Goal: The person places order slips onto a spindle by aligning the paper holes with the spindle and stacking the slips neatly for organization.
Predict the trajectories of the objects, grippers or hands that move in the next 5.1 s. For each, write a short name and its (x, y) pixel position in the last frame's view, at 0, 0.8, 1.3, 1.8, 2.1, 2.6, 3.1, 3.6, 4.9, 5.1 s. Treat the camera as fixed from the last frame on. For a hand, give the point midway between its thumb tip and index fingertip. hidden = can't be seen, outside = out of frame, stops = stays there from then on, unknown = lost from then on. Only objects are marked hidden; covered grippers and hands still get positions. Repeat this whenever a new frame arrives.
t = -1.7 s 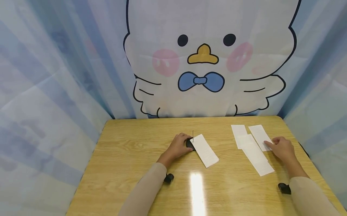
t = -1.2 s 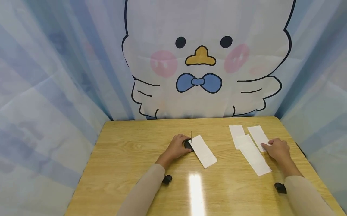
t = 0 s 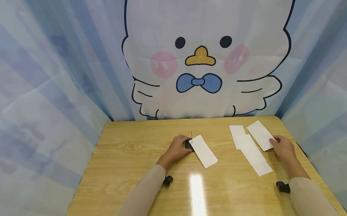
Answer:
white paper order slip: (261, 136) (256, 130) (246, 126) (231, 126) (221, 127) (211, 130) (206, 133) (206, 135) stops
left hand: (193, 144) (190, 138) (188, 128) (193, 122) (197, 122) (197, 122) (192, 124) (192, 126) stops
right hand: (272, 138) (267, 134) (257, 129) (241, 127) (232, 127) (221, 131) (216, 135) (216, 136) (214, 139) (214, 140)

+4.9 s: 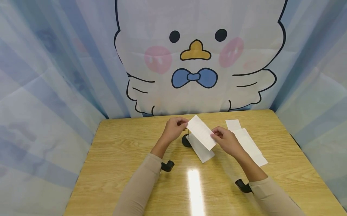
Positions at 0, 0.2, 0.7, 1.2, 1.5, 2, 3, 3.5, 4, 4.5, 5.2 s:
white paper order slip: (202, 132) (202, 133) (202, 134) (201, 135) (201, 137) (201, 139) (200, 143) (201, 145) stops
left hand: (189, 122) (190, 123) (190, 123) (190, 123) (189, 125) (190, 128) (190, 133) (190, 135) stops
right hand: (211, 134) (211, 135) (210, 137) (209, 138) (209, 139) (210, 142) (209, 146) (209, 148) (209, 149) (211, 149) (230, 142)

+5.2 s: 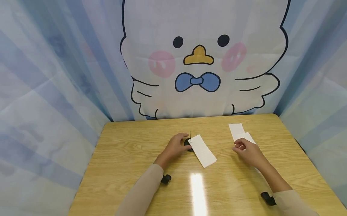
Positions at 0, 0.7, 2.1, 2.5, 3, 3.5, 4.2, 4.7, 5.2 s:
white paper order slip: (255, 156) (255, 156) (255, 156) (255, 156) (256, 156) (255, 157) (257, 155) (259, 151) (258, 141)
left hand: (191, 140) (191, 142) (191, 143) (191, 143) (191, 143) (191, 143) (191, 143) (191, 142) (185, 132)
right hand: (233, 145) (253, 146) (261, 159) (261, 158) (261, 156) (262, 158) (266, 152) (268, 148) (266, 139)

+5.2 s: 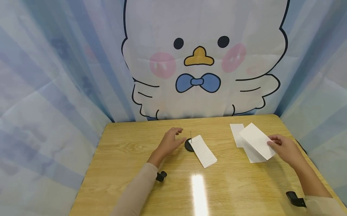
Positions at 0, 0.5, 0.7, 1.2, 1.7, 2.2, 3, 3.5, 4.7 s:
white paper order slip: (258, 141) (251, 129) (247, 125) (230, 118) (218, 117) (214, 118) (209, 122) (205, 128) (204, 136)
left hand: (186, 133) (187, 121) (190, 118) (199, 112) (201, 109) (199, 109) (195, 113) (193, 117) (192, 126)
right hand: (267, 139) (259, 127) (256, 124) (240, 117) (226, 115) (222, 117) (219, 125) (215, 132) (214, 139)

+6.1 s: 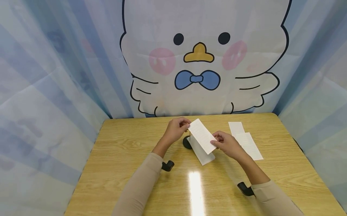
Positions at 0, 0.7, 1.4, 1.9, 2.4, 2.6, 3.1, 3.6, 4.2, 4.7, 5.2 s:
white paper order slip: (203, 136) (203, 137) (203, 141) (202, 145) (201, 148) stops
left hand: (191, 124) (192, 124) (192, 129) (191, 133) (191, 136) (191, 137) (191, 138) (189, 136) (189, 138) (190, 141) (190, 142)
right hand: (211, 140) (211, 141) (211, 144) (210, 147) (210, 151) (210, 152) (211, 154) (213, 153) (228, 143) (246, 138) (253, 149)

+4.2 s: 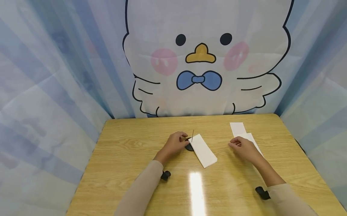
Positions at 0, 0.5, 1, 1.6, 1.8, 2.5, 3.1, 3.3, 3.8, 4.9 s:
white paper order slip: (253, 142) (253, 142) (253, 142) (251, 147) (250, 146) (251, 146) (251, 145) (252, 143) (252, 136) (229, 128)
left hand: (190, 138) (191, 142) (192, 142) (192, 142) (192, 142) (192, 142) (192, 142) (192, 143) (192, 142) (193, 120)
right hand: (229, 143) (247, 138) (255, 149) (256, 153) (255, 152) (256, 148) (257, 144) (258, 142) (258, 136) (237, 128)

